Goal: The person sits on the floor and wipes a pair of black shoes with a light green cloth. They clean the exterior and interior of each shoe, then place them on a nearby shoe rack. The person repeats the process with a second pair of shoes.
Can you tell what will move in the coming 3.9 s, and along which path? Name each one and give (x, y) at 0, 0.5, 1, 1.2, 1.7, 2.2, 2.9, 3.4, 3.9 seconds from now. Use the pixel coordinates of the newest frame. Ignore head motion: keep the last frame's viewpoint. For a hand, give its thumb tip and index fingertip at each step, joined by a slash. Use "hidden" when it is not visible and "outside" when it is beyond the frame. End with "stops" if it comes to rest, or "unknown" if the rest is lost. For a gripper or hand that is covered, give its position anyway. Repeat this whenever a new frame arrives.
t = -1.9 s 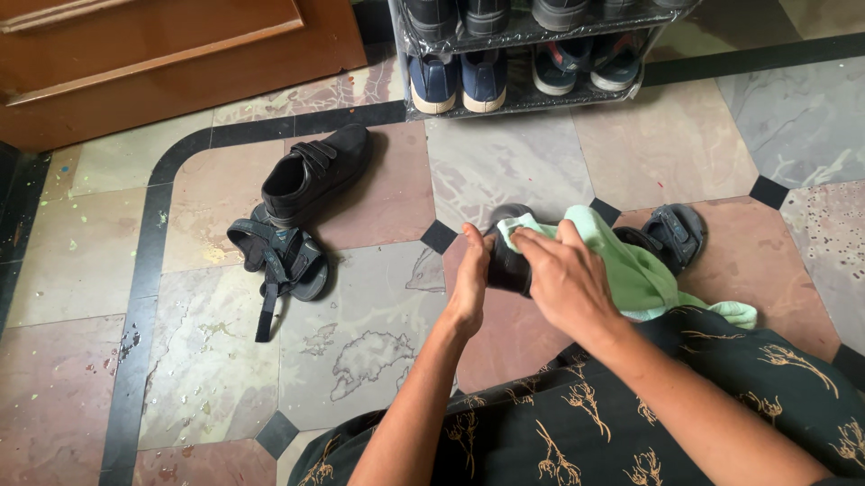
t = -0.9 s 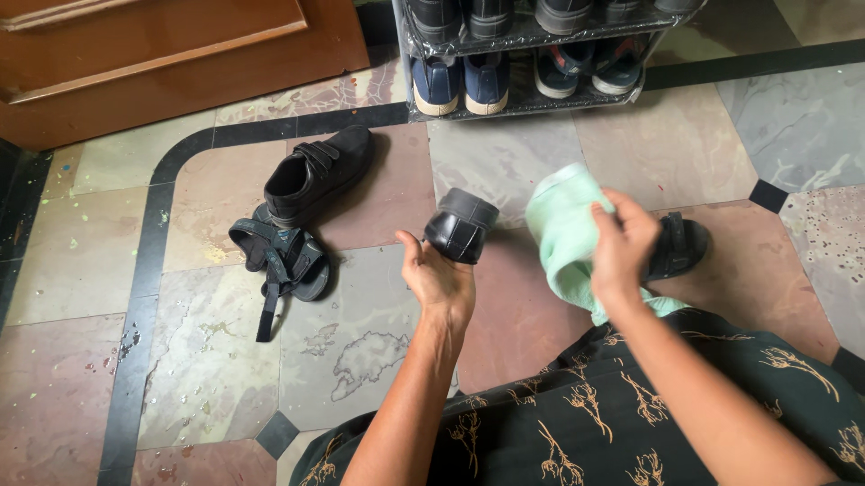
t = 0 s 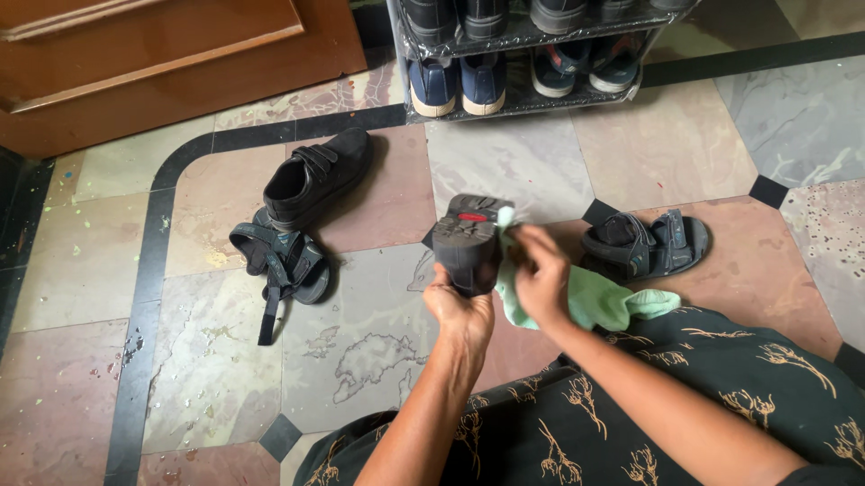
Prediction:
black velcro-strap shoe: (469, 240) (482, 225) (517, 227) (542, 233) (476, 234) (502, 261) (494, 263) stops
light green cloth: (584, 294) (591, 292) (559, 287) (572, 300) (541, 296) (553, 287) (552, 300) stops
left hand: (438, 263)/(454, 241) (450, 261)/(466, 235) (464, 252)/(487, 232) (473, 260)/(498, 237) (450, 227)/(456, 227) (492, 320)/(501, 291) (487, 322)/(494, 295) stops
right hand: (523, 250)/(512, 229) (523, 256)/(520, 239) (578, 210)/(578, 190) (584, 206)/(576, 191) (537, 248)/(524, 236) (540, 234)/(545, 216) (535, 259)/(507, 242) (533, 249)/(503, 231) (506, 242)/(491, 220)

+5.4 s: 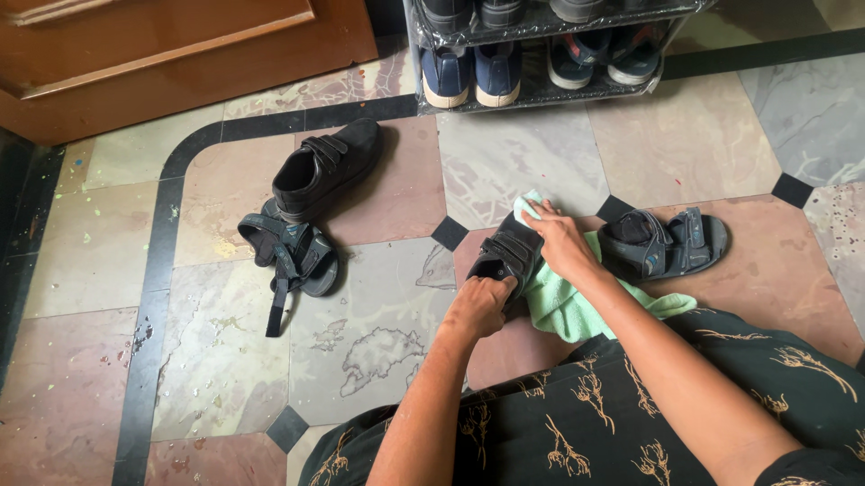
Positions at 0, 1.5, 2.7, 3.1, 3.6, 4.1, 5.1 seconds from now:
left hand: (501, 314)/(509, 287) (503, 314)/(509, 284) (504, 315)/(510, 285) (504, 316)/(511, 282) (503, 314)/(510, 283) (502, 315)/(507, 278) (512, 318)/(465, 240)
right hand: (551, 237)/(521, 211) (547, 248)/(520, 220) (543, 253)/(512, 226) (553, 243)/(530, 207) (544, 248)/(517, 215) (542, 252)/(510, 212) (536, 231)/(521, 216)

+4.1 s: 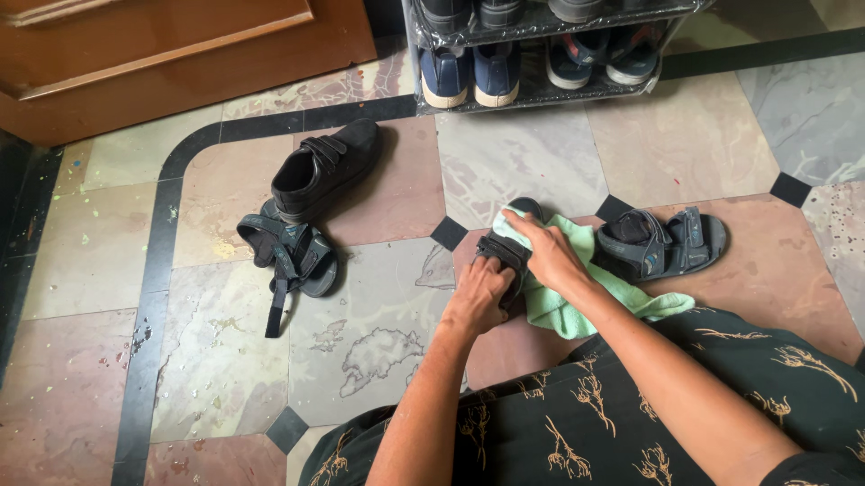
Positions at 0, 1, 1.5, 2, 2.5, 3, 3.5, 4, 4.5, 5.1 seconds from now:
left hand: (501, 315)/(507, 279) (512, 318)/(464, 240) (510, 320)/(469, 239) stops
right hand: (542, 252)/(510, 212) (537, 231)/(521, 216) (530, 260)/(494, 250) (550, 238)/(524, 226) (528, 258)/(488, 235) (554, 263)/(517, 249) (525, 265)/(485, 244) (558, 258)/(528, 247) (536, 258)/(508, 242) (537, 241)/(509, 226)

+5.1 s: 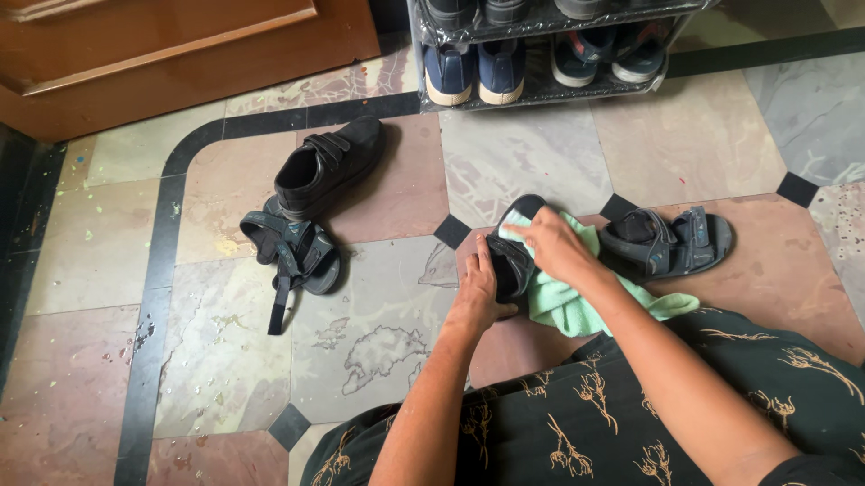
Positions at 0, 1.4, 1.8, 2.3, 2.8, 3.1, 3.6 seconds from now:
black velcro-strap shoe: (511, 251) (511, 257) (510, 252) (514, 245) (512, 246) (503, 236) (487, 195)
left hand: (514, 316)/(474, 236) (515, 316)/(474, 237) (513, 314)/(473, 237) (510, 311)/(474, 237) (508, 299)/(482, 250) (515, 272)/(480, 245) (519, 239)/(461, 203)
right hand: (539, 239)/(511, 224) (540, 227)/(507, 212) (536, 223)/(508, 207) (547, 245)/(541, 203) (554, 277)/(548, 231) (495, 316)/(510, 241) (481, 258)/(504, 204)

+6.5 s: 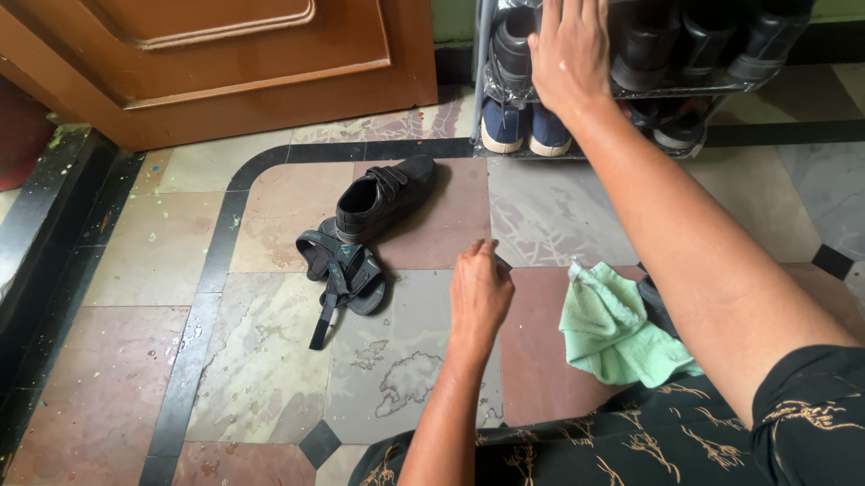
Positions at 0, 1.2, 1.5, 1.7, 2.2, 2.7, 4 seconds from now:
black velcro-strap shoe: (385, 196) (385, 183) (408, 208) (419, 217) (407, 206) (471, 232) (566, 300)
light green cloth: (612, 328) (627, 336) (628, 344) (630, 346) (631, 344) (634, 345) (652, 355)
left hand: (494, 266)/(492, 241) (389, 224)/(358, 189) (409, 248)/(408, 246) (422, 263)/(416, 256) (408, 261)/(412, 267) (444, 286)/(450, 290) (558, 313)/(541, 315)

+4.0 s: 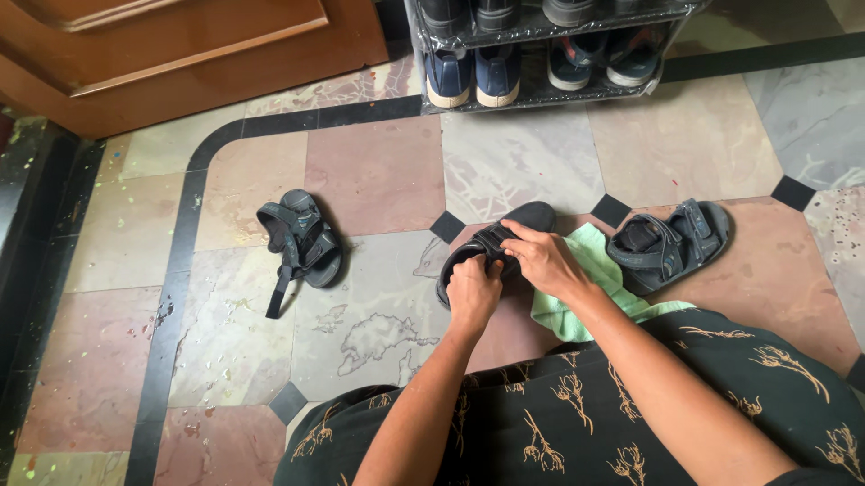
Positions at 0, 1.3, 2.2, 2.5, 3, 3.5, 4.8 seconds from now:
left hand: (501, 262)/(488, 266) (500, 260)/(489, 264) (509, 267)/(491, 263) (517, 277)/(492, 261) stops
right hand: (520, 248)/(507, 241) (518, 253)/(508, 238) (515, 224)/(507, 196) (511, 232)/(507, 216) (512, 226)/(510, 220) (519, 240)/(508, 235) (515, 270)/(500, 237)

